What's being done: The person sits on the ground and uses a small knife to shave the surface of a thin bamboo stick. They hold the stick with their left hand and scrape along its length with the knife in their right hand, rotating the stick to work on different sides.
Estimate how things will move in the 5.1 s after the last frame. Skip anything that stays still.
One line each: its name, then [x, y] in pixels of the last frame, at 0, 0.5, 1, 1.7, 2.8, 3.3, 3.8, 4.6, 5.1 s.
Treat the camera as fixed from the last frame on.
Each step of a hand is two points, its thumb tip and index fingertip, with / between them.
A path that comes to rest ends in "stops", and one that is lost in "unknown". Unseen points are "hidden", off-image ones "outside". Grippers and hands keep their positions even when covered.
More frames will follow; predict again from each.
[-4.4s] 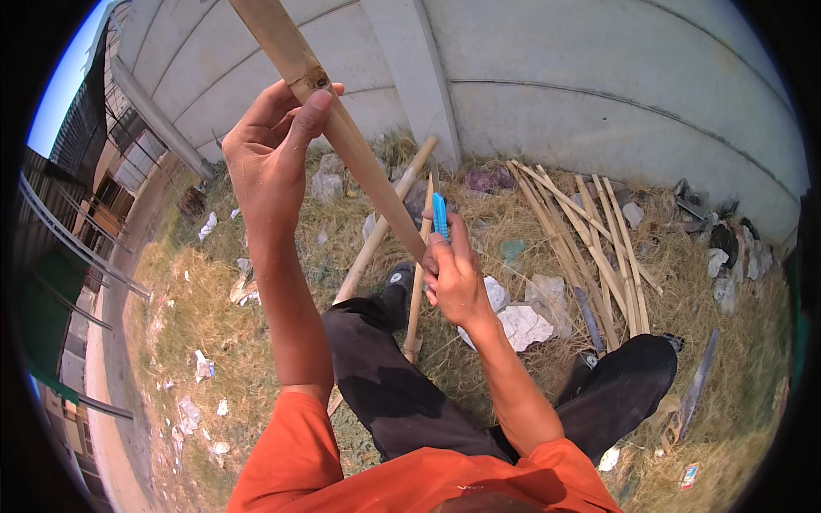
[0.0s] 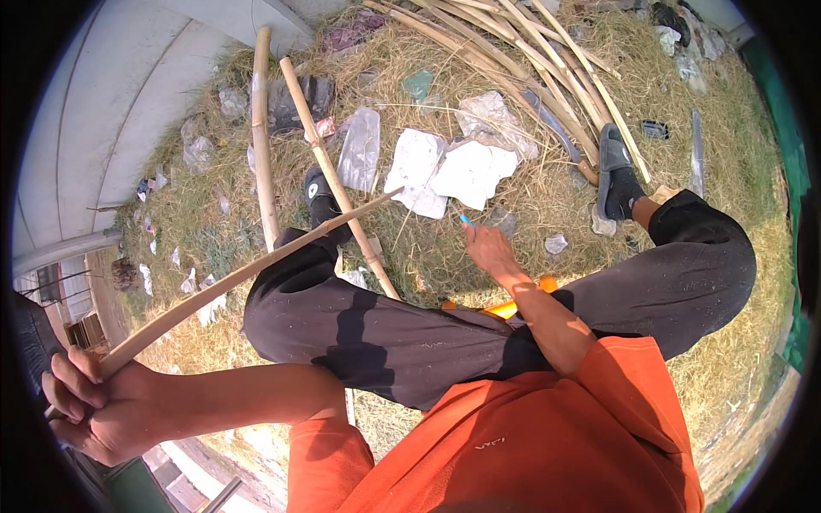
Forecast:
flat bamboo strip: [237, 277] [258, 249] [290, 212] [302, 215] [324, 212] [311, 207] [309, 205] [307, 200] [298, 211]
small blue-handled knife: [464, 219] [428, 214] [448, 195] [456, 181] [454, 185] [445, 183] [475, 183] [447, 186] [437, 189]
right hand: [462, 205]/[472, 227] [432, 228]/[436, 238] [453, 210]/[455, 225] [464, 190]/[470, 215] [460, 186]/[461, 213] [451, 200]/[457, 216] [478, 187]/[474, 209] [452, 194]/[460, 221] [442, 202]/[451, 217]

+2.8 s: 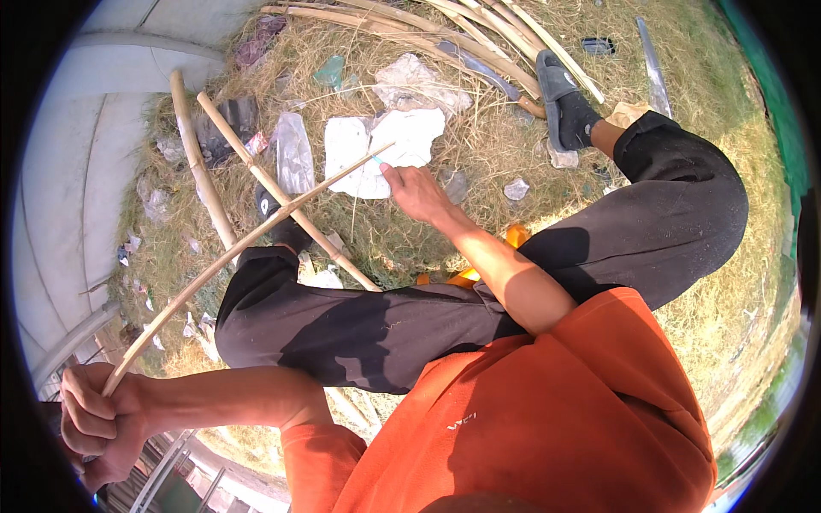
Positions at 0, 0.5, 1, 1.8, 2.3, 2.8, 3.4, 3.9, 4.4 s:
flat bamboo strip: [235, 251] [228, 247] [224, 248] [220, 244] [213, 259] [217, 262] [234, 242] [238, 241] [239, 236]
small blue-handled knife: [381, 164] [372, 166] [408, 154] [366, 171] [359, 177] [374, 168] [422, 167] [395, 164] [411, 161]
right hand: [385, 165]/[398, 189] [380, 182]/[396, 194] [410, 157]/[415, 179] [372, 178]/[392, 201] [365, 189]/[384, 199] [382, 175]/[397, 197] [417, 169]/[433, 184] [401, 172]/[412, 191] [414, 167]/[428, 182]

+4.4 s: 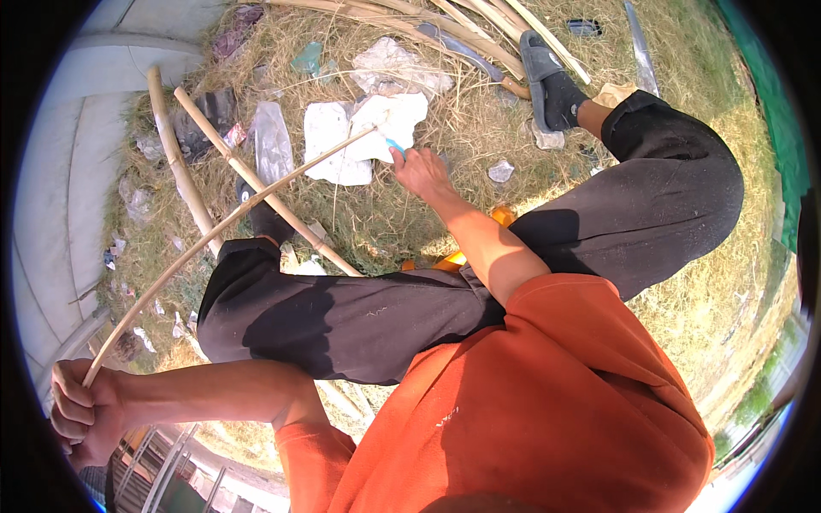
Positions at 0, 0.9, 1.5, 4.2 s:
flat bamboo strip: [216, 231] [190, 265] [160, 294] hidden
small blue-handled knife: [393, 145] [290, 210] [366, 163] [346, 155]
right hand: [395, 151]/[410, 166] [301, 236]/[328, 231] [383, 174]/[401, 181] [359, 163]/[381, 194]

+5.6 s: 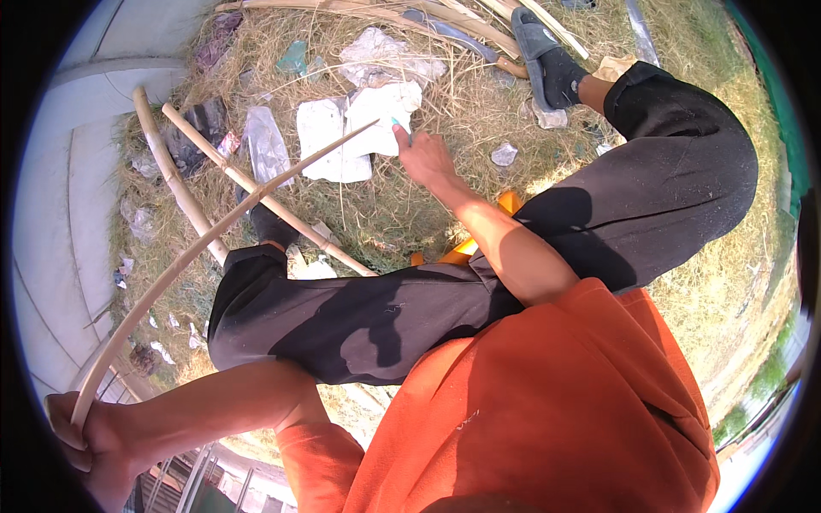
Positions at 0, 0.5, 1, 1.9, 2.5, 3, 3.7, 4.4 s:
small blue-handled knife: [395, 123] [345, 163] [332, 190] [337, 176] [367, 160] [382, 146] [289, 190] [342, 173]
right hand: [395, 129]/[412, 152] [343, 172]/[381, 199] [340, 199]/[375, 214] [349, 181]/[380, 202] [376, 162]/[399, 186] [383, 153]/[404, 170] [301, 202]/[336, 222] [354, 177]/[385, 196]

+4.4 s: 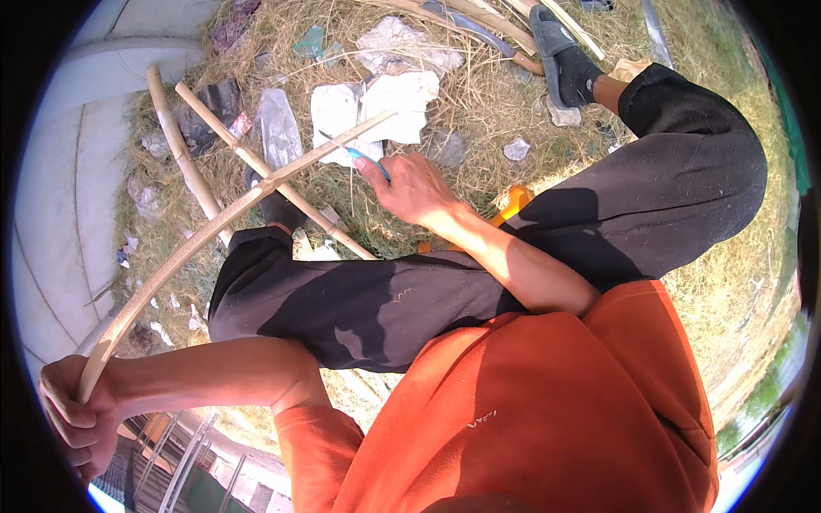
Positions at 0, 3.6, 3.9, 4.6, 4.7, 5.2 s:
small blue-handled knife: [355, 154] [315, 144] [356, 125] [413, 121] [418, 120] [404, 122]
right hand: [367, 158]/[396, 180] [329, 143]/[375, 178] [360, 132]/[394, 165] [418, 126]/[433, 139] [420, 124]/[434, 138] [414, 126]/[426, 146]

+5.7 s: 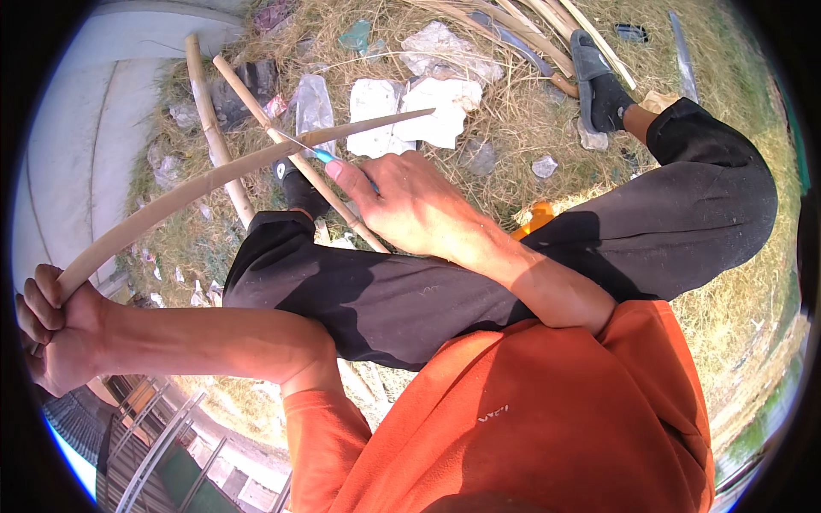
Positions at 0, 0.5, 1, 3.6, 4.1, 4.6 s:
small blue-handled knife: [325, 156] [406, 135] [345, 151] [440, 126] [436, 118] [426, 126]
right hand: [337, 172]/[375, 194] [404, 146]/[431, 176] [354, 168]/[389, 188] [445, 131]/[457, 154] [436, 125]/[446, 155] [429, 132]/[445, 159]

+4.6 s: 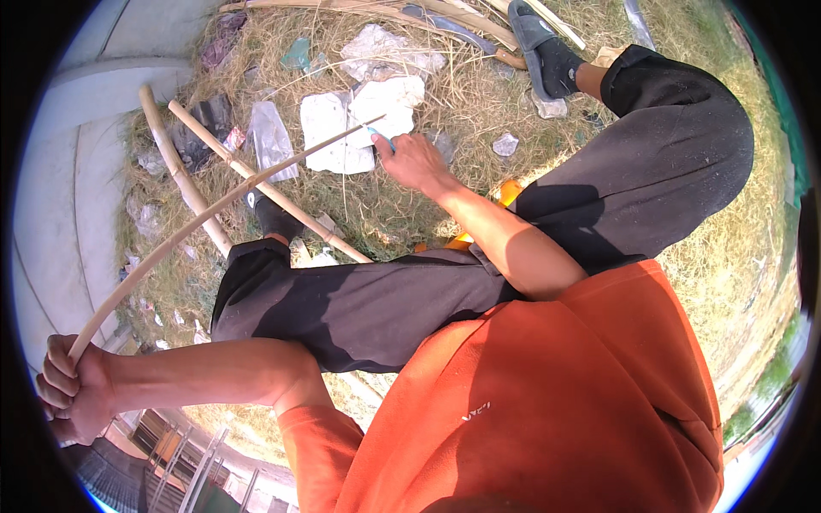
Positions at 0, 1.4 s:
small blue-handled knife: [373, 132] [392, 85]
right hand: [376, 137]/[399, 159] [377, 82]/[349, 107]

